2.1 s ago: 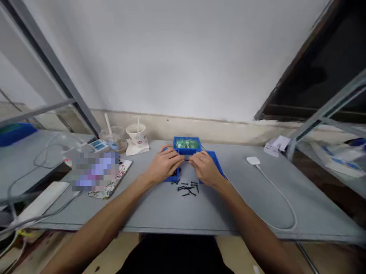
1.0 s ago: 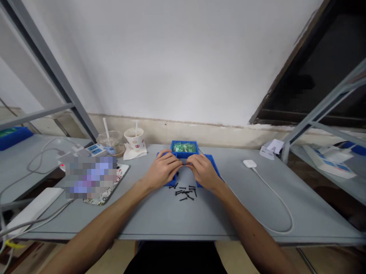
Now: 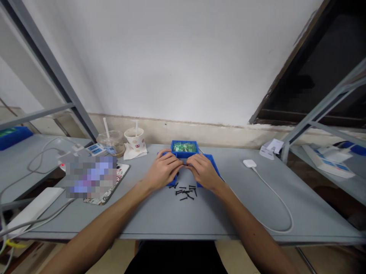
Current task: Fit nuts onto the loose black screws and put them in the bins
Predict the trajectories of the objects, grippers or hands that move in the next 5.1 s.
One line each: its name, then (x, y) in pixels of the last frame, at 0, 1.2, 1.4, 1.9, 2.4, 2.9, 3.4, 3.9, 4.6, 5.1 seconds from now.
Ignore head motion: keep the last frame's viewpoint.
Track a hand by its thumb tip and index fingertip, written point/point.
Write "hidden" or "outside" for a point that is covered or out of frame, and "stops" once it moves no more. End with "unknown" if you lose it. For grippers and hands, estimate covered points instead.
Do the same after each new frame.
left hand: (182, 166)/(184, 166) (182, 167)/(183, 168) (182, 167)/(183, 168) (182, 167)/(183, 168) (182, 165)/(183, 165) (181, 163)/(182, 163) (176, 158)/(178, 158) (178, 160)/(179, 161) (182, 167)/(183, 167) (180, 164)/(183, 165)
right hand: (186, 165)/(187, 168) (185, 166)/(186, 168) (185, 167)/(185, 167) (185, 167)/(186, 168) (192, 162)/(189, 163) (208, 153)/(205, 150) (186, 180)/(179, 177) (188, 178)/(185, 183) (187, 166)/(183, 169) (186, 164)/(181, 164)

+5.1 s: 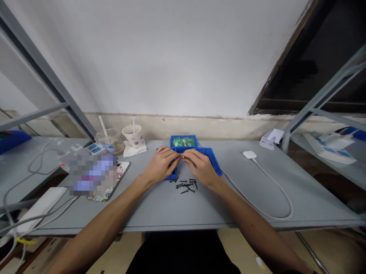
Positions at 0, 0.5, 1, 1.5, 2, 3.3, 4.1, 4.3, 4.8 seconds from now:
left hand: (179, 159)/(182, 159) (180, 161)/(181, 163) (179, 159)/(180, 161) (179, 161)/(181, 163) (180, 163)/(183, 163) (178, 160)/(180, 161) (169, 154)/(166, 158) (169, 151)/(165, 157) (172, 153)/(169, 155)
right hand: (185, 158)/(180, 158) (186, 159)/(179, 160) (185, 158)/(181, 160) (184, 161)/(182, 164) (184, 161)/(186, 169) (182, 160)/(180, 160) (185, 173)/(179, 172) (186, 174)/(180, 173) (187, 174)/(183, 176)

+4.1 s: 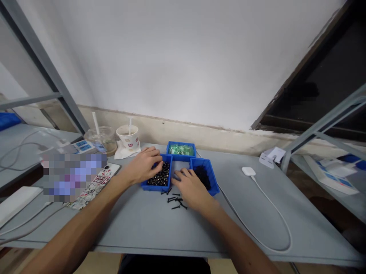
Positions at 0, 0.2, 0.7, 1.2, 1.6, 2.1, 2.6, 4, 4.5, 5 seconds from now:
left hand: (163, 162)/(160, 166) (164, 160)/(160, 165) (167, 162)/(164, 163) (172, 171)/(175, 169) (172, 171)/(174, 171) (172, 171)/(175, 169) (172, 171)/(175, 171) (173, 173)/(176, 172) stops
right hand: (179, 185)/(173, 183) (179, 186)/(174, 184) (181, 187)/(176, 188) (179, 174)/(180, 177) (179, 172)/(178, 173) (180, 170)/(178, 170) (178, 172)/(178, 172) (179, 171)/(178, 173) (178, 172)/(179, 175) (177, 174)/(177, 172)

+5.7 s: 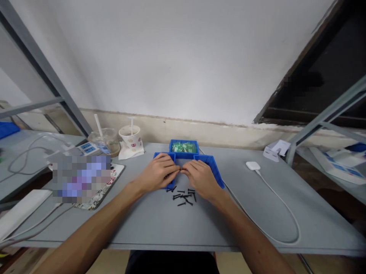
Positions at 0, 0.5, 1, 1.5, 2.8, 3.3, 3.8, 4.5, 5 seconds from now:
right hand: (181, 171)/(183, 172) (180, 172)/(182, 171) (181, 172)/(183, 174) (187, 168)/(185, 171) (183, 189)/(185, 195) (183, 171)/(184, 174) (183, 168)/(183, 171) (182, 168)/(184, 172) (180, 171)/(182, 170)

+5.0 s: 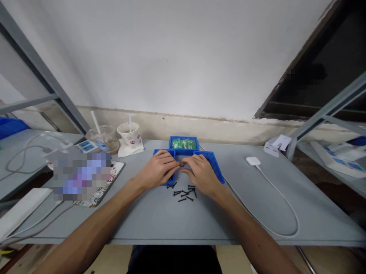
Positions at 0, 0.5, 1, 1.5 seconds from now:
right hand: (180, 168)/(182, 167) (182, 166)/(183, 170) (182, 167)/(183, 171) (214, 148)/(214, 156)

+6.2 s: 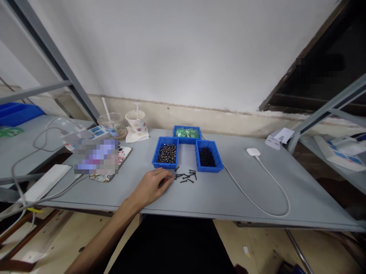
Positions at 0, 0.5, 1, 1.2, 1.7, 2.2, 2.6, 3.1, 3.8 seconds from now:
black screw: hidden hidden (185, 167) (188, 146) (188, 146) (185, 150) stops
left hand: (172, 179)/(173, 180) (173, 180)/(174, 181) (183, 168)/(185, 167) (187, 148)/(189, 149) (182, 147)/(187, 147) (184, 150)/(185, 149) stops

